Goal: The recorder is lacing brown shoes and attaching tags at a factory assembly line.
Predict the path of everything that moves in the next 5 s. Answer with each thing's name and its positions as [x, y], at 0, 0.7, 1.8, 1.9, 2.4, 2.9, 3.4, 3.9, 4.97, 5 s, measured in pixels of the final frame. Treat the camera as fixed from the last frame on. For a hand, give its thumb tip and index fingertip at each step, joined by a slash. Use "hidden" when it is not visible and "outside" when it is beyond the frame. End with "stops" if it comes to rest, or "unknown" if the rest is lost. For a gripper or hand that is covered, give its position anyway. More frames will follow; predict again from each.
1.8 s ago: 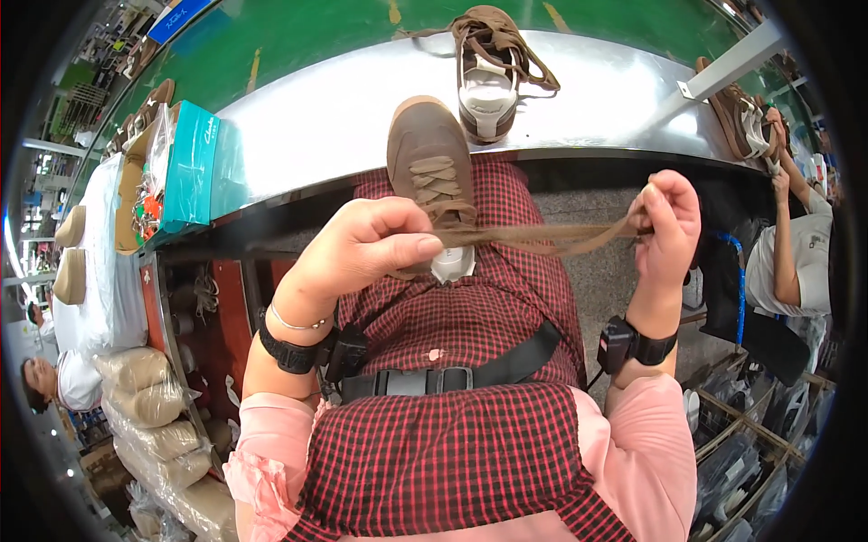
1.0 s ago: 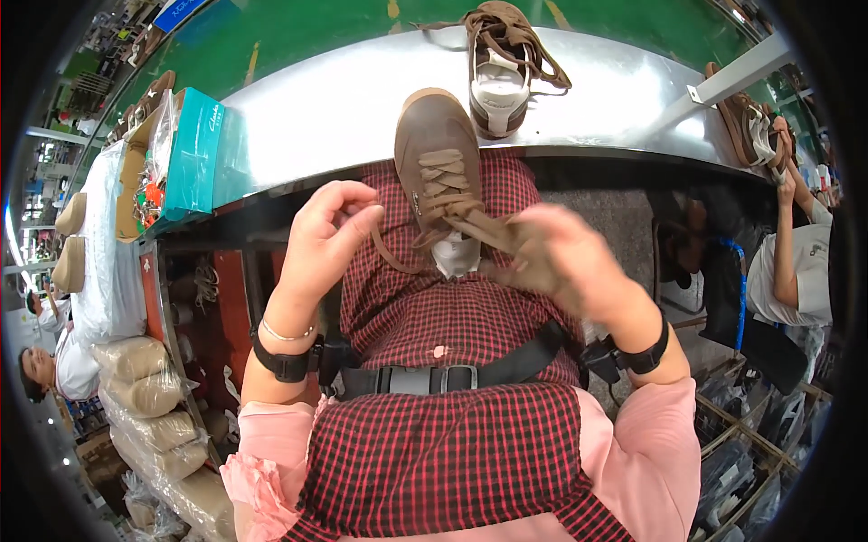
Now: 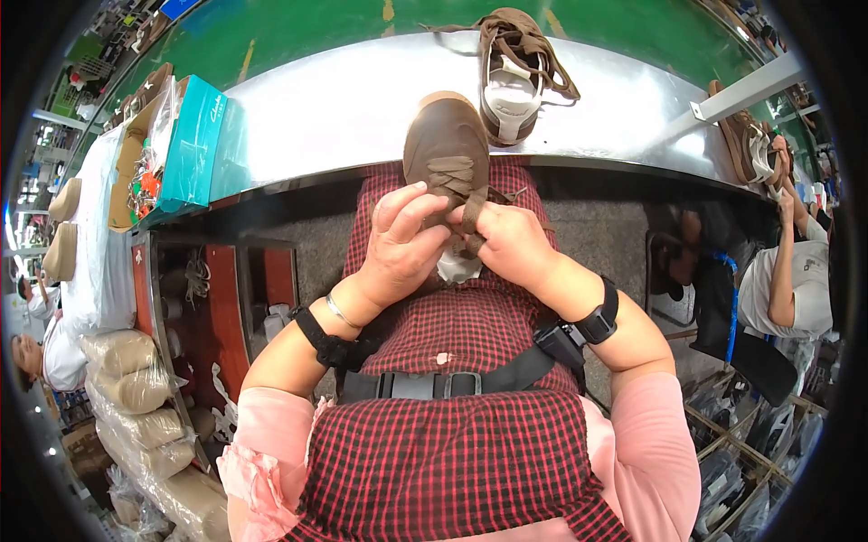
left hand: [442, 240]/[445, 234] [442, 238]/[446, 222] [335, 365]/[327, 355] [262, 365]/[254, 358] [475, 292]/[470, 271] [411, 368]/[408, 349] [366, 392]/[358, 371] [489, 342]/[508, 320] [447, 224]/[448, 204] [443, 220]/[446, 202]
right hand: [469, 235]/[455, 219] [487, 253]/[458, 218] [498, 234]/[490, 213] [500, 237]/[491, 215] [492, 242]/[481, 223] [489, 247]/[479, 226] [505, 230]/[504, 217] [461, 329]/[449, 311] [567, 238]/[552, 252] [548, 259]/[537, 272]

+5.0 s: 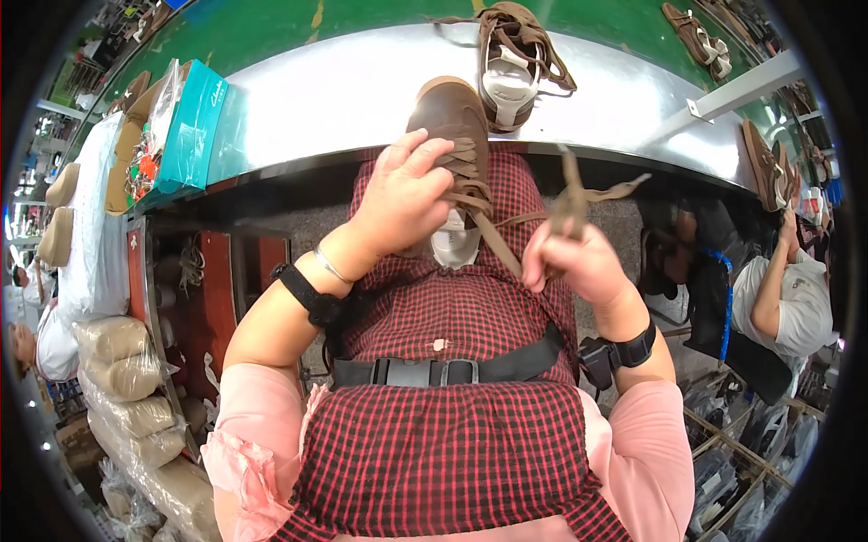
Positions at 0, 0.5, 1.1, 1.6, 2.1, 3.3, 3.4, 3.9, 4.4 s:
left hand: [441, 203]/[444, 185] [399, 221]/[398, 255] [434, 418]/[457, 396] [467, 274]/[459, 284] [457, 313]/[456, 297] [460, 270]/[452, 265] [465, 260]/[459, 260] [440, 264]/[445, 247] [443, 237]/[444, 230]
right hand: [546, 242]/[534, 255] [576, 316]/[565, 294] [460, 268]/[442, 235] [454, 313]/[448, 307] [466, 240]/[471, 232] [467, 225]/[468, 219] [457, 227]/[460, 218] [472, 220]/[471, 203] [472, 212]/[453, 184]

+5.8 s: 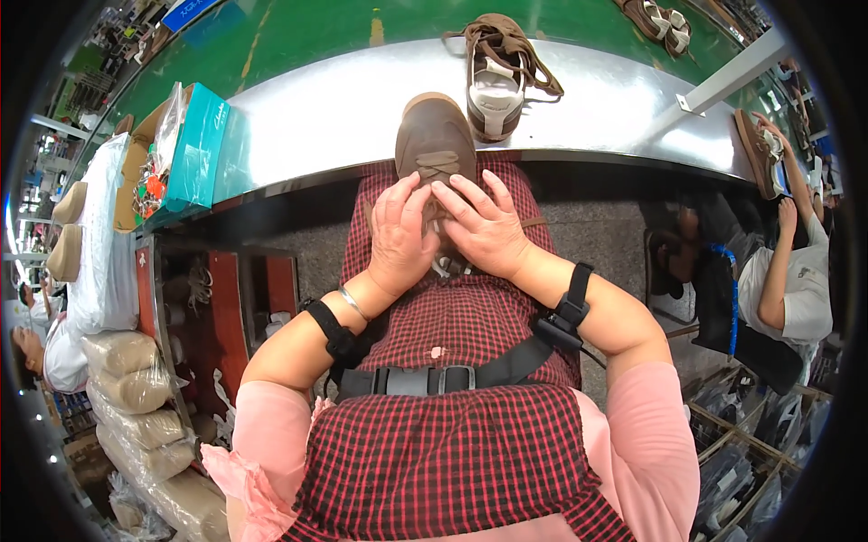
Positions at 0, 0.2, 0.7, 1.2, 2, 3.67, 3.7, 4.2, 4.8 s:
left hand: [425, 224]/[427, 184] [424, 225]/[436, 189] [441, 240]/[446, 220] [444, 245]/[449, 234] [427, 232]/[417, 235] [314, 310]/[284, 307] [320, 300]/[298, 296] [452, 168]/[457, 137] [432, 193]/[429, 165]
right hand: [452, 228]/[446, 218] [467, 239]/[463, 231] [468, 230]/[467, 204] [474, 218]/[462, 188] [467, 223]/[471, 209] [450, 199]/[444, 176] [456, 211]/[452, 191] [487, 232]/[501, 238] [521, 357]/[527, 346]

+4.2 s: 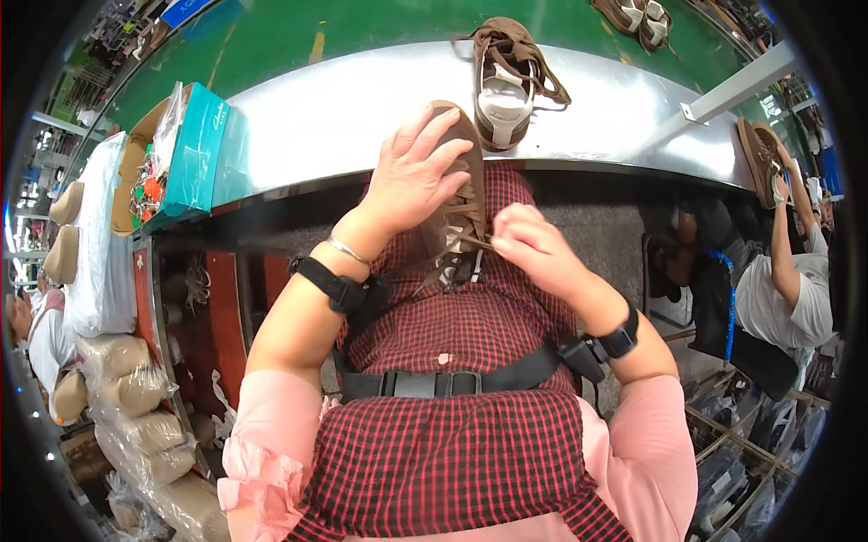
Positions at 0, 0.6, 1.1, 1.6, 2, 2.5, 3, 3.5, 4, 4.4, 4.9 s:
brown sneaker with laces: [458, 187] [457, 193] [453, 188] [447, 191] [439, 183] [439, 189] [434, 186] [444, 187] [446, 183] [457, 181] [449, 187]
left hand: [461, 177]/[467, 145] [441, 201]/[438, 173] [396, 242]/[408, 256] [389, 217]/[386, 235] [439, 223]/[420, 224] [429, 231]/[414, 233] [427, 232]/[415, 234] [433, 239]/[425, 234] [436, 233]/[427, 226] [439, 223]/[432, 228] [421, 259]/[417, 256]
right hand: [495, 244]/[509, 249] [533, 375]/[538, 363] [459, 291]/[456, 269] [487, 320]/[492, 311] [452, 264]/[452, 256] [474, 263]/[474, 257] [448, 259]/[443, 249] [475, 264]/[474, 256] [470, 251]/[468, 244] [483, 247]/[478, 238] [485, 251]/[485, 244]

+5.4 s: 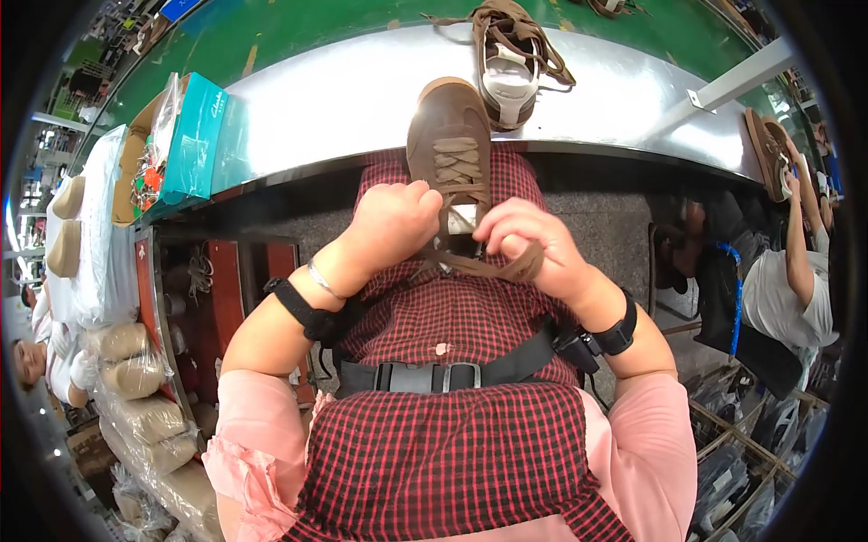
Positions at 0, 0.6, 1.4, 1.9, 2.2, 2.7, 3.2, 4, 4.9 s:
left hand: [430, 210]/[423, 210] [441, 181]/[423, 179] [443, 214]/[433, 209] [444, 213]/[428, 212] [445, 210]/[428, 207] [433, 217]/[422, 215] [426, 204]/[422, 198] [451, 152]/[453, 128] [402, 360]/[409, 350]
right hand: [493, 250]/[491, 248] [498, 227]/[486, 230] [471, 201]/[478, 199] [496, 213]/[490, 202] [486, 208]/[488, 203] [508, 242]/[508, 234] [501, 254]/[487, 242] [474, 278]/[467, 278] [485, 239]/[474, 191]

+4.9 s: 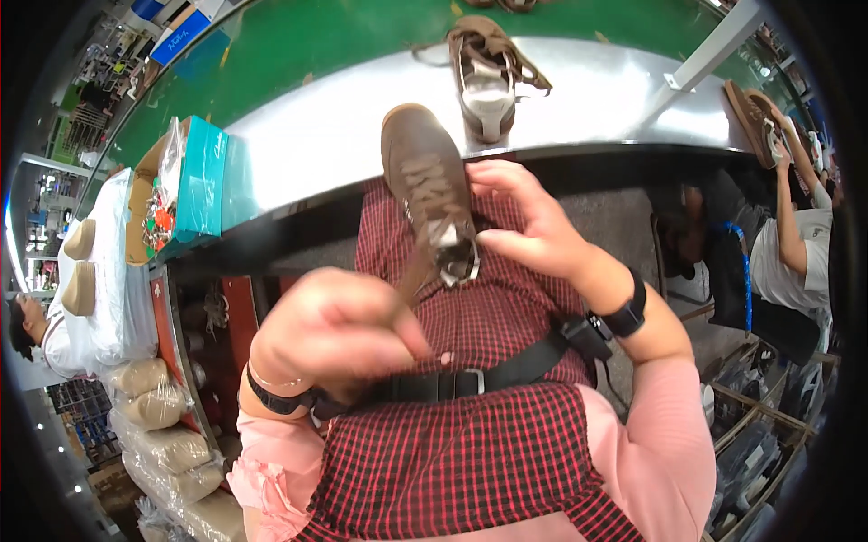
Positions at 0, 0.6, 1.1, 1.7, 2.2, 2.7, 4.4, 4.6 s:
brown sneaker with laces: [430, 190] [425, 188] [420, 184] [371, 122] [346, 116] [353, 104] [353, 113] [360, 109]
brown sneaker with loose laces: [484, 79] [484, 79] [484, 79] [484, 79] [484, 79] [479, 72] [412, 191] [431, 177]
left hand: [406, 365]/[412, 356] [461, 281]/[458, 284] [471, 291]/[471, 277] [450, 213]/[448, 179] [351, 149]/[346, 145] [391, 136]/[387, 130] [343, 138]/[343, 132] [437, 239]/[441, 227]
right hand: [477, 250]/[459, 207] [456, 308]/[444, 303] [445, 231]/[443, 222] [409, 203]/[399, 191] [457, 176]/[453, 172] [459, 125]/[453, 119] [451, 290]/[448, 284] [468, 288]/[456, 285]

